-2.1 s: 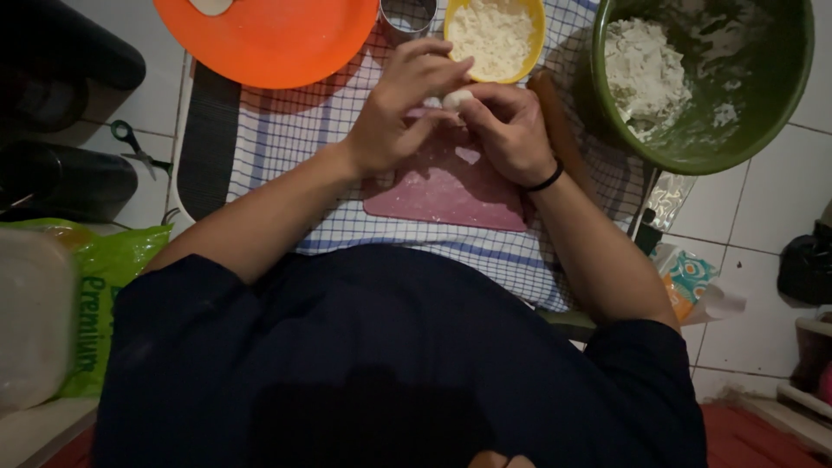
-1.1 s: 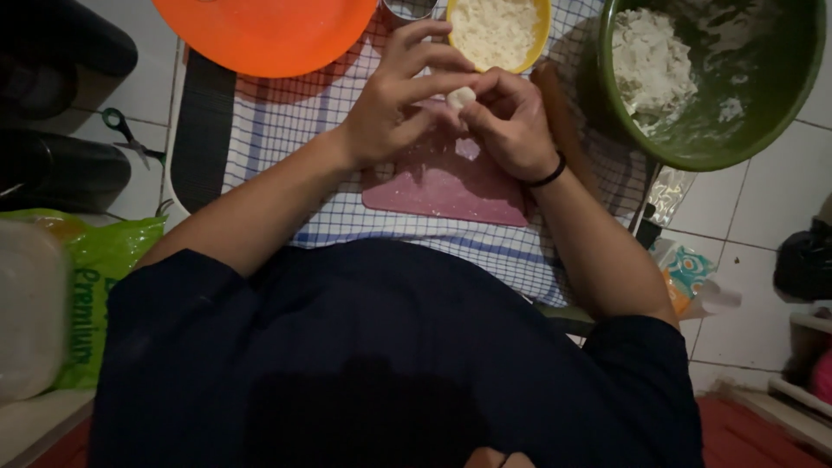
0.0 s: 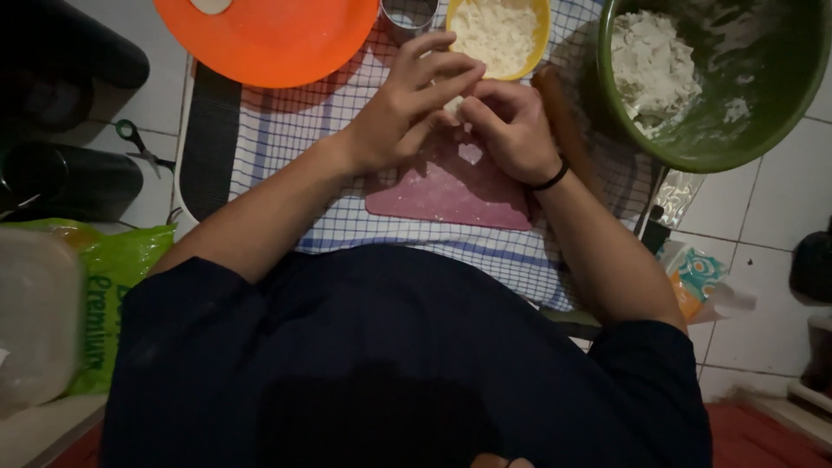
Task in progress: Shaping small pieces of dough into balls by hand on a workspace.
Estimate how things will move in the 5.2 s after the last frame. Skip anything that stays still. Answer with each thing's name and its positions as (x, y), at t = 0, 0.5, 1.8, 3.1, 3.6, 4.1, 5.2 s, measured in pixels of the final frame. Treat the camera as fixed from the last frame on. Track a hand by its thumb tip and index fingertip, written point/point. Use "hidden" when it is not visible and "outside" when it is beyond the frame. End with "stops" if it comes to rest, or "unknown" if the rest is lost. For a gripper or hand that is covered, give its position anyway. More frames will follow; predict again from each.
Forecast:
small white dough piece: (456, 105) (459, 89) (464, 97) (457, 82) (455, 89) (453, 97) (452, 87)
left hand: (455, 113)/(479, 72) (461, 102)/(462, 76) (459, 98)/(454, 95) (463, 79)/(458, 69) (440, 81)/(454, 74) (453, 90)/(446, 92) (463, 87)/(458, 95)
right hand: (462, 102)/(457, 114) (466, 96)/(457, 87) (460, 101)/(462, 93) (466, 91)/(474, 73) (453, 102)/(464, 77) (449, 104)/(454, 97) (440, 102)/(455, 85)

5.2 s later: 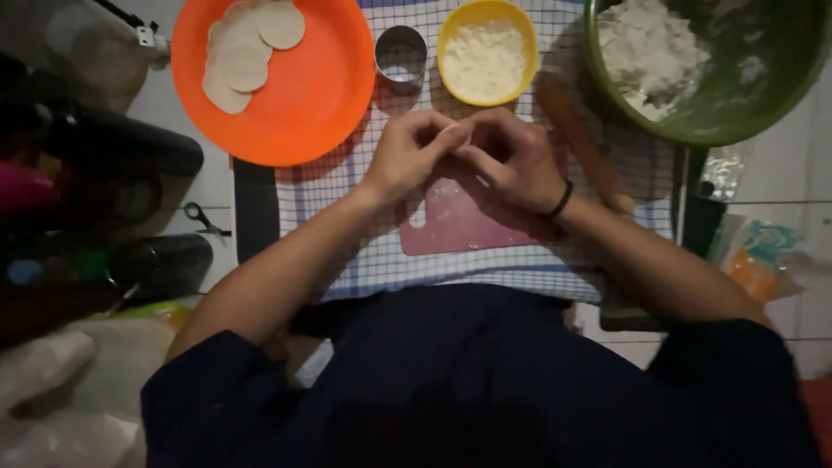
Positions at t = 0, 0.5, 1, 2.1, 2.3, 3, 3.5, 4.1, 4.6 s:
small white dough piece: (463, 131) (468, 127) (465, 136) (468, 145) (469, 140) (472, 151) (472, 149) (473, 152) (484, 127)
left hand: (473, 128)/(471, 136) (463, 119)/(477, 122) (465, 127)/(465, 129) (471, 146)/(466, 145) (463, 133)/(478, 129) (472, 156)/(477, 134) (483, 162)/(478, 125) (487, 167)/(480, 134) (474, 159)/(475, 118)
right hand: (457, 147)/(466, 128) (465, 140)/(474, 116) (466, 150)/(469, 127) (464, 152)/(460, 158) (472, 140)/(469, 161) (469, 146)/(482, 177) (473, 131)/(484, 165) (476, 135)/(489, 170) (481, 125)/(479, 142)

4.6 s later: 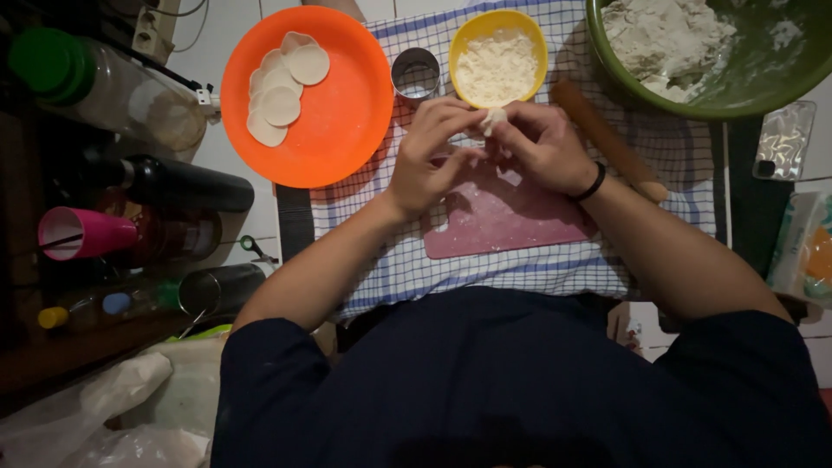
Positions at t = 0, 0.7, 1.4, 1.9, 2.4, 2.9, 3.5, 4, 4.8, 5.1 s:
small white dough piece: (493, 121) (482, 141) (480, 135) (476, 138) (477, 132) (481, 126) (480, 126) (485, 144) (479, 129) (484, 134)
left hand: (483, 152)/(482, 112) (480, 139)/(490, 126) (475, 127)/(484, 127) (471, 120)/(479, 119) (466, 117)/(474, 120) (469, 118)/(477, 113) (478, 125)/(481, 115) (481, 136)/(488, 134) (472, 125)/(481, 116) (482, 135)/(486, 122)
right hand: (490, 119)/(489, 137) (470, 158)/(478, 153) (486, 128)/(495, 160) (480, 130)/(491, 160) (470, 148)/(477, 147) (480, 136)/(480, 142) (471, 136)/(472, 154) (467, 154)/(490, 170) (489, 125)/(495, 148) (494, 114)/(498, 148)

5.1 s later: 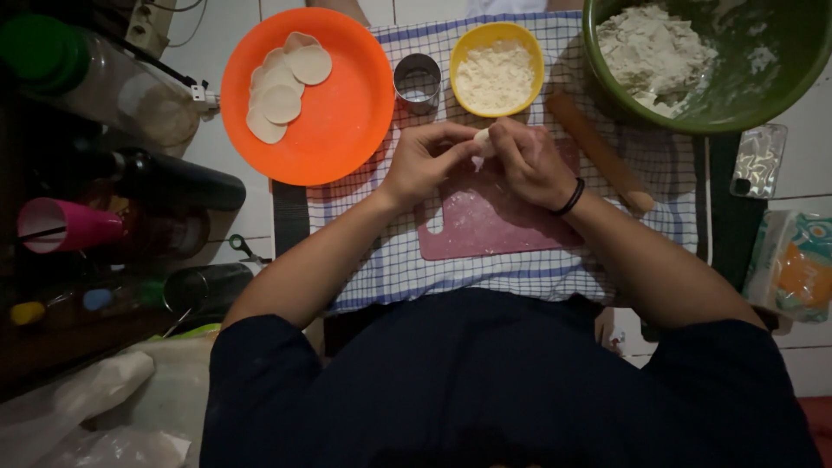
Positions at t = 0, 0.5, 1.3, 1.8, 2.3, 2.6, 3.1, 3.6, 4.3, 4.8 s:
small white dough piece: (484, 140) (483, 148) (485, 150) (491, 145) (497, 154) (495, 153) (492, 137) (477, 149) (477, 137) (473, 136)
left hand: (482, 141)/(486, 129) (485, 149)/(488, 142) (493, 158)/(490, 152) (492, 161)/(488, 165) (497, 167)/(489, 178) (497, 170)/(478, 177) (492, 166)/(477, 149) (489, 150)/(488, 134) (476, 135)/(471, 128) (474, 133)/(473, 130)
right hand: (493, 122)/(496, 155) (481, 129)/(502, 164) (481, 143)/(506, 171) (484, 142)/(503, 165) (479, 148)/(491, 171) (481, 152)/(494, 171) (485, 134)/(492, 154) (471, 161)/(485, 166) (472, 151)/(473, 141) (469, 149)/(474, 144)

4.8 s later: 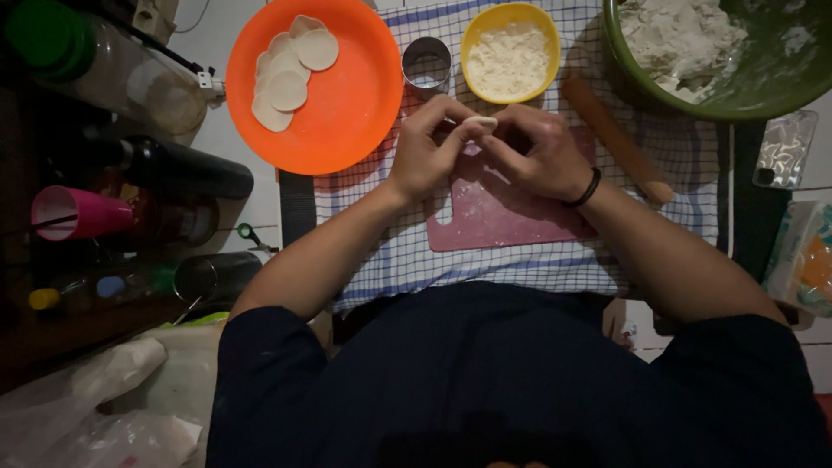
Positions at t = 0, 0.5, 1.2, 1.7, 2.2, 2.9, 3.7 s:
small white dough piece: (482, 124) (486, 126) (485, 135) (483, 134) (483, 144) (487, 121) (483, 119)
right hand: (479, 137)/(483, 132) (487, 134)/(499, 149) (474, 141)/(499, 159) (482, 137)/(491, 153) (472, 153)/(485, 158) (486, 123)/(483, 118) (486, 122)/(487, 108)

